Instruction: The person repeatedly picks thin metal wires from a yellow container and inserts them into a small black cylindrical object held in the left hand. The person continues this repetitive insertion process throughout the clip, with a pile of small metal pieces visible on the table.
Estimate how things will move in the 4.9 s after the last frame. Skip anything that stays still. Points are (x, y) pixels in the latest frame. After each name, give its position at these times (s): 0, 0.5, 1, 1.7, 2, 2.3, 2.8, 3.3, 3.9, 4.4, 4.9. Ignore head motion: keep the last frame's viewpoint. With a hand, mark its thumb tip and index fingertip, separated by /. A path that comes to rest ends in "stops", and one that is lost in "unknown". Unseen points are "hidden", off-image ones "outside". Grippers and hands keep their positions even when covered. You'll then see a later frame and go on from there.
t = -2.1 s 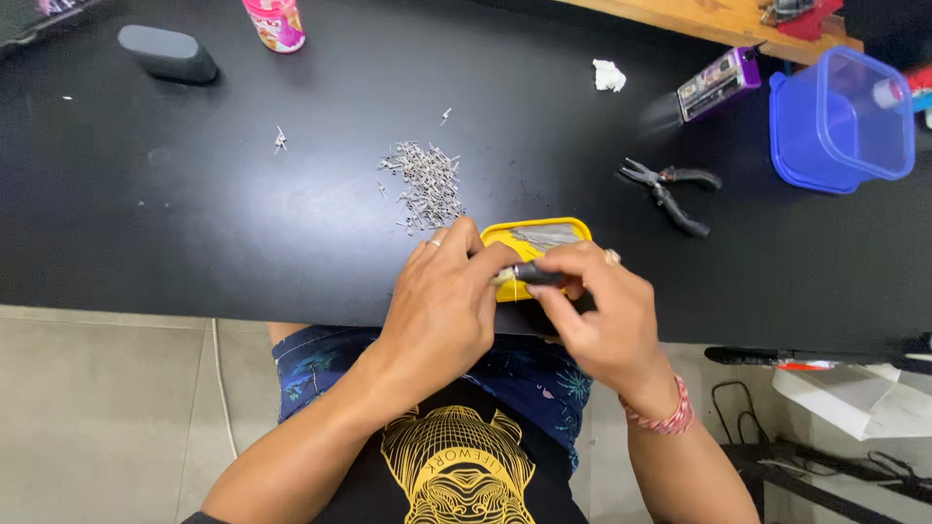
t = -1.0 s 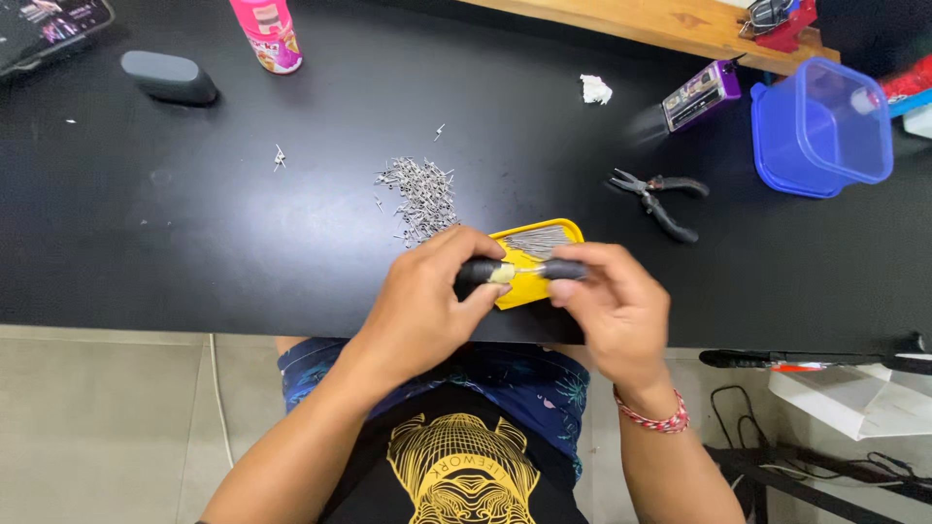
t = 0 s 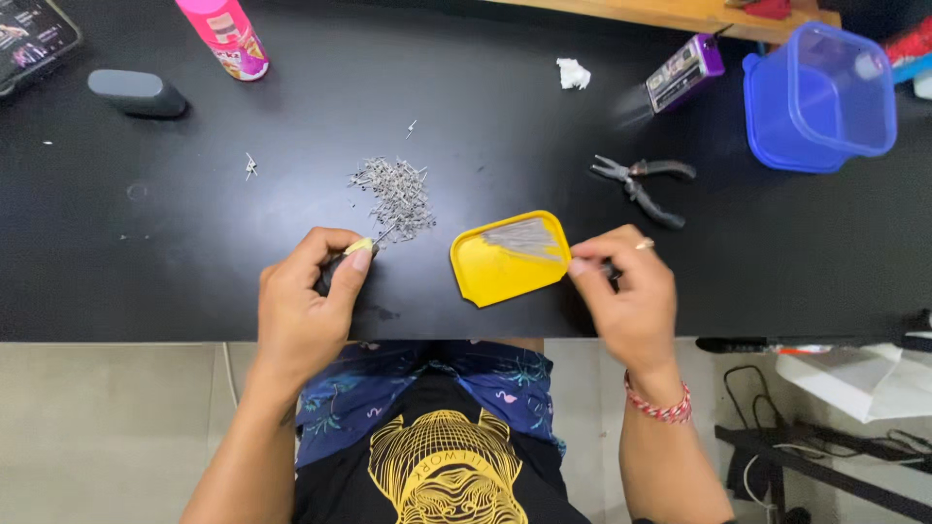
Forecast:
black tool with yellow tip and metal pin: (344, 261) (377, 260) (460, 291) (428, 289) (437, 292) (445, 297) (462, 295) (461, 283) (475, 291) (461, 274) (351, 238)
black cylindrical twisting tool: (606, 269) (567, 257) (527, 313) (502, 280) (502, 278) (510, 287) (506, 290) (499, 276) (510, 285) (539, 264) (556, 258)
thin metal wire: hidden hidden (486, 301) (467, 278) (474, 287) (478, 293) (484, 292) (474, 279) (489, 286) (504, 267) hidden
left hand: (362, 252)/(367, 254) (405, 263)/(394, 224) (459, 301)/(485, 279) (444, 302)/(458, 280) (444, 305)/(460, 287) (453, 310)/(468, 289) (461, 307)/(469, 285) (455, 289)/(472, 275) (471, 287)/(499, 271) (474, 289)/(473, 259) (375, 248)/(341, 242)
right hand: (579, 254)/(582, 248) (534, 248)/(535, 256) (488, 304)/(490, 310) (494, 298)/(503, 279) (506, 288)/(496, 284) (508, 296)/(498, 303) (505, 306)/(502, 277) (501, 284)/(504, 267) (521, 262)/(519, 316) (533, 275)/(537, 250) (537, 255)/(539, 248)

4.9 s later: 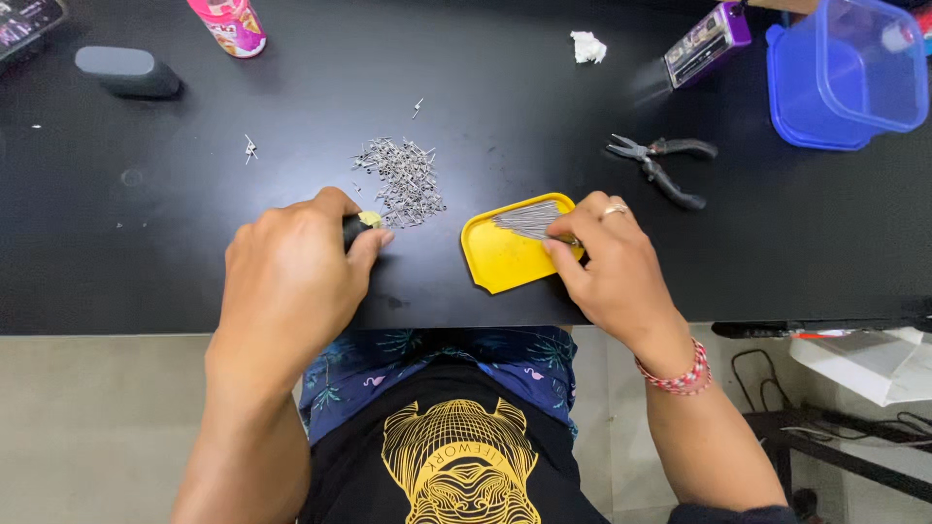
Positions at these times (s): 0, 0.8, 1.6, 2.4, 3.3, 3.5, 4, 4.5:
black tool with yellow tip and metal pin: (358, 224) (465, 266) (480, 282) (462, 275) (495, 280) (490, 270) stops
black cylindrical twisting tool: (572, 243) (588, 272) (563, 310) (544, 261) (533, 275) (527, 263) (530, 259) (543, 259)
thin metal wire: hidden hidden (512, 288) (503, 264) (508, 299) (503, 264) (505, 260) (515, 260)
left hand: (384, 235)/(348, 229) (480, 284)/(496, 251) (489, 296)/(511, 275) (471, 284)/(488, 261) (485, 277)/(515, 260) (477, 276)/(499, 259) (478, 274)/(507, 246) (488, 271)/(498, 247)
right hand: (553, 240)/(554, 233) (554, 256)/(559, 261) (526, 284)/(523, 292) (544, 277)/(540, 254) (549, 252)/(535, 290) (524, 278)/(533, 255) (533, 266)/(538, 266) (534, 257)/(532, 256)

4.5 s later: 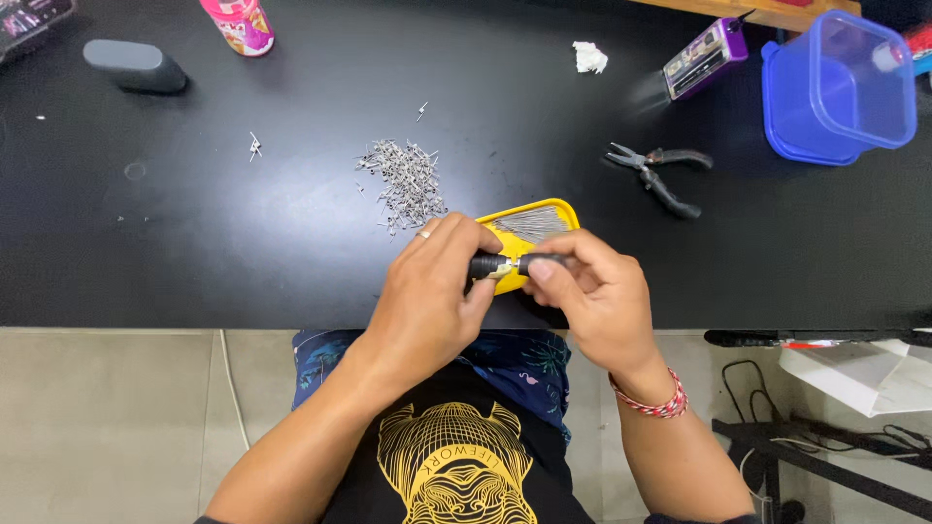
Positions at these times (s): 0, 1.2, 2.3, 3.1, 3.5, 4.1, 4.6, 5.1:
black tool with yellow tip and metal pin: (489, 266) (450, 257) (488, 275) (488, 276) (493, 277) (497, 274) (498, 270) (474, 252)
black cylindrical twisting tool: (543, 263) (578, 257) (571, 307) (536, 265) (535, 269) (540, 276) (529, 266) (576, 240)
thin metal wire: hidden hidden (521, 280) (513, 272) (512, 273) (514, 289) (512, 266) (526, 244)
left hand: (489, 274)/(500, 250) (475, 271)/(472, 239) (500, 293)/(513, 268) (494, 286)/(506, 265) (492, 291)/(500, 268) (494, 275)/(520, 261) (494, 265)/(518, 260) (485, 267)/(488, 233)
right hand: (535, 261)/(533, 260) (554, 243)/(556, 240) (533, 287)/(529, 292) (534, 278)/(525, 279) (537, 281)/(529, 261) (553, 239)/(549, 317) (539, 252)/(534, 272) (569, 254)/(567, 223)

